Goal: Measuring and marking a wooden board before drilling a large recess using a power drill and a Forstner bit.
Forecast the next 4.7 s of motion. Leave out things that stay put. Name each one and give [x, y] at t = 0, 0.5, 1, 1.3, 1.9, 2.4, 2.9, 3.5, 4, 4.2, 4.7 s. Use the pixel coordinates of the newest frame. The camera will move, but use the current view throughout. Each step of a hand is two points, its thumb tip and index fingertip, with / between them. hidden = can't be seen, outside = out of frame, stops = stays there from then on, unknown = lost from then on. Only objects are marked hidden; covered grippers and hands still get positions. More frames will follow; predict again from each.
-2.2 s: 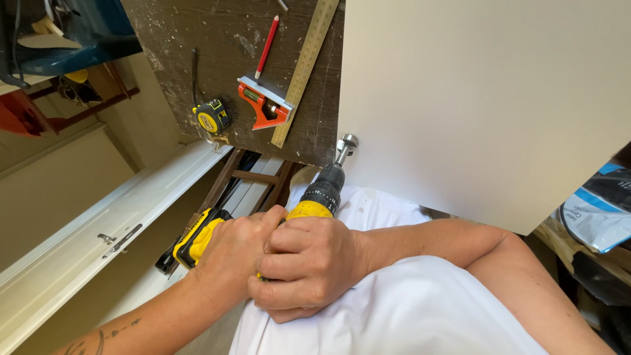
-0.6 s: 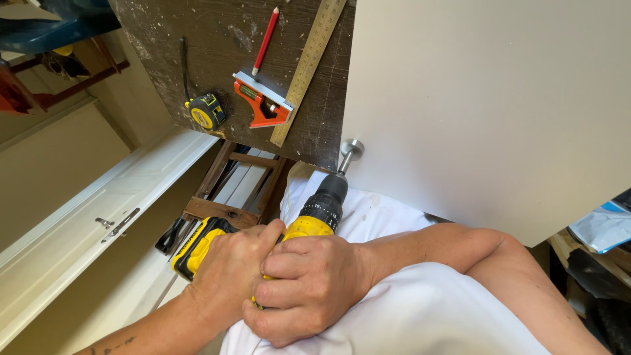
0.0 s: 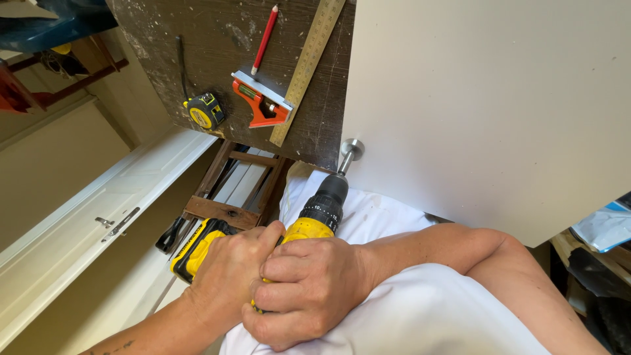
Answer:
left hand: [282, 263]/[269, 254] [285, 264]/[280, 251] [282, 266]/[270, 256] [287, 266]/[272, 255] [290, 265]/[275, 258] stops
right hand: [257, 325]/[253, 311] [256, 329]/[253, 311] [259, 325]/[253, 312] [259, 315]/[254, 311] [256, 316]/[252, 311] [261, 316]/[258, 313] [258, 314]/[257, 311] [253, 320]/[256, 313] [263, 324]/[264, 319] [266, 326]/[264, 321] [255, 313]/[253, 312]

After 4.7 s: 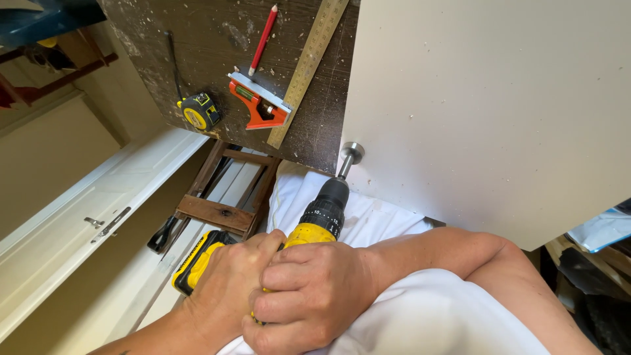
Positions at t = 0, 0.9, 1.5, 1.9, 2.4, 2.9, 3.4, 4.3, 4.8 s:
left hand: [287, 276]/[272, 267] [290, 267]/[281, 260] [293, 276]/[277, 271] [291, 275]/[274, 267] [287, 269]/[277, 261] [295, 273]/[285, 261] [296, 279]/[279, 273] [290, 273]/[274, 260] [295, 273]/[289, 262]
right hand: [256, 326]/[252, 324] [252, 330]/[255, 325] [269, 338]/[265, 332] [264, 330]/[259, 327] [249, 325]/[246, 320] [264, 339]/[264, 330] [281, 341]/[279, 336] [244, 324]/[239, 317] [252, 326]/[262, 320]

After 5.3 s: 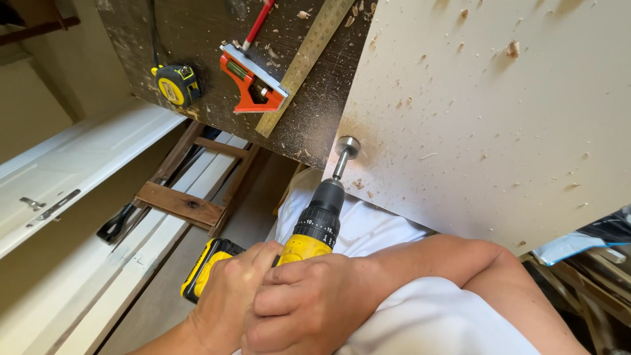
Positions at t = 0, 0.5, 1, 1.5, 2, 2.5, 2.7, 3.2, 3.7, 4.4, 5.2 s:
yellow and black cordless drill with Forstner bit: [303, 247] [306, 240] [300, 235] [290, 236] [301, 246] [305, 242] [306, 238] [293, 233] [296, 241] [307, 240] [294, 230]
left hand: [288, 280]/[275, 267] [286, 281]/[270, 272] [276, 279]/[265, 265] [275, 270]/[267, 255] [286, 278]/[276, 263] [286, 285]/[276, 262] [282, 282]/[273, 259] [272, 277]/[264, 256] [279, 275]/[274, 256] [287, 285]/[275, 261] [274, 278]/[268, 252]
right hand: [265, 348]/[268, 336] [270, 349]/[259, 339] [235, 339]/[246, 323] [227, 323]/[222, 314] [258, 339]/[256, 334] [259, 347]/[270, 333] [254, 346]/[271, 327] [235, 324]/[231, 317] [243, 326]/[238, 322] [268, 343]/[282, 329] [236, 315]/[228, 311]

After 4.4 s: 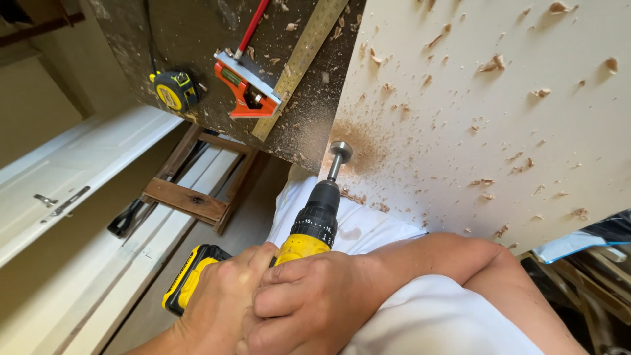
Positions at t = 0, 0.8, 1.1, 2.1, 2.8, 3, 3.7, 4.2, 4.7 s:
yellow and black cordless drill with Forstner bit: [301, 247] [289, 236] [290, 241] [290, 237] [297, 243] [298, 239] [294, 244] [298, 242] [292, 241]
left hand: [283, 287]/[272, 263] [271, 280]/[266, 254] [275, 279]/[271, 254] [272, 280]/[266, 254] [282, 289]/[275, 258] [277, 284]/[268, 265] stops
right hand: [257, 348]/[272, 335] [229, 321]/[222, 316] [234, 326]/[228, 321] [233, 326]/[230, 315] [252, 334]/[251, 327] [251, 329]/[243, 321] [234, 329]/[239, 321] [251, 334]/[253, 324] [240, 318]/[246, 316]

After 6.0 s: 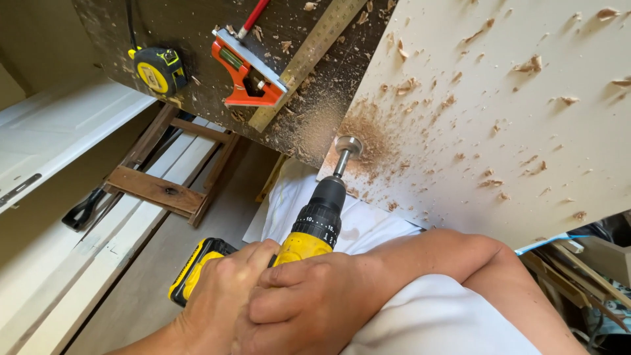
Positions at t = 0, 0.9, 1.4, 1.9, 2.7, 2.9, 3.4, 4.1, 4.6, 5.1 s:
left hand: [281, 283]/[273, 261] [282, 285]/[269, 267] [275, 279]/[269, 252] [284, 287]/[274, 262] [274, 279]/[268, 253] [276, 280]/[268, 254] [278, 267]/[283, 224] [288, 278]/[294, 211] [290, 286]/[294, 212] [285, 283]/[294, 213]
right hand: [266, 349]/[259, 338] outside/[278, 338] [259, 340]/[247, 329] outside/[267, 343] [255, 339]/[252, 329] [256, 346]/[250, 331] outside/[258, 344] [279, 321]/[281, 328] [278, 321]/[270, 325] [285, 324]/[270, 327]

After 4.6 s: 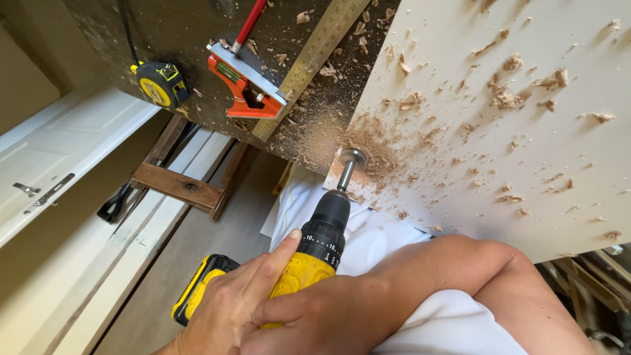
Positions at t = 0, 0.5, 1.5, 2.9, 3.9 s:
yellow and black cordless drill with Forstner bit: [301, 270] [301, 270] [302, 271] [314, 272] [305, 273]
right hand: [272, 354]/[265, 354] [280, 354]/[267, 354] [280, 346]/[266, 350] outside outside/[280, 352]

